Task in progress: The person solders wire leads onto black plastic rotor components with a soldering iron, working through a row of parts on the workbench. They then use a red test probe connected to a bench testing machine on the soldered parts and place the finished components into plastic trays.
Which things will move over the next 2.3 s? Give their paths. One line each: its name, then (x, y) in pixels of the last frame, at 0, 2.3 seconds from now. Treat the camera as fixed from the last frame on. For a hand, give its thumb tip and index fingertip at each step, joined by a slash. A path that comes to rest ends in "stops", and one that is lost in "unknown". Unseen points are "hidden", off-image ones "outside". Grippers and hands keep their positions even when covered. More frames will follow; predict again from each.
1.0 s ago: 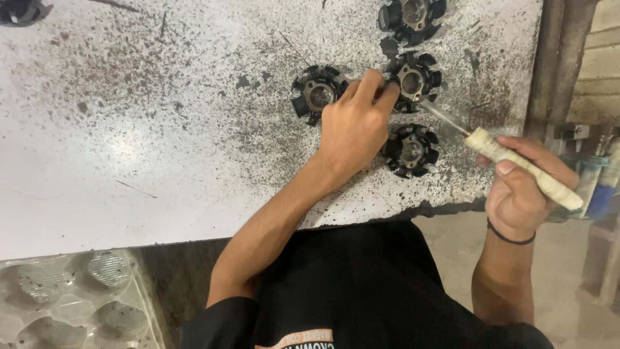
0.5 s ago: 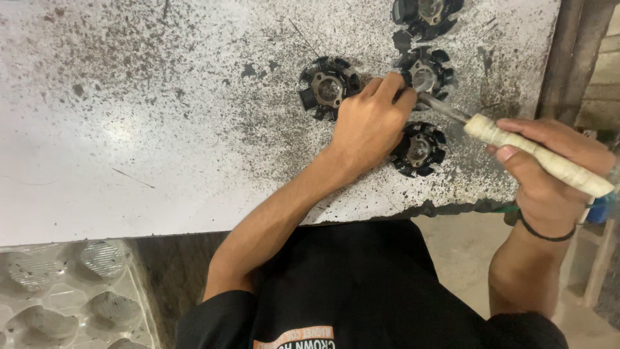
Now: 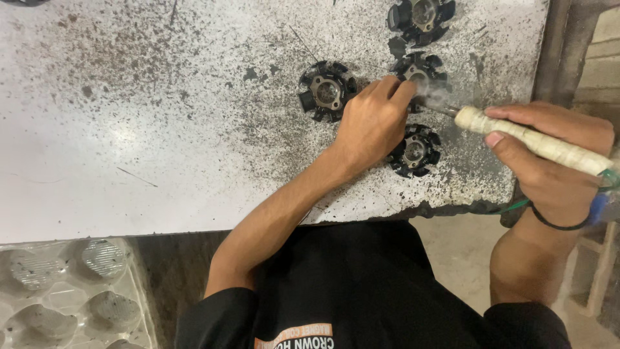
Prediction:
soldering iron with tape-wrapped handle: (515, 137) outside
right hand: (487, 128)/(495, 106) outside

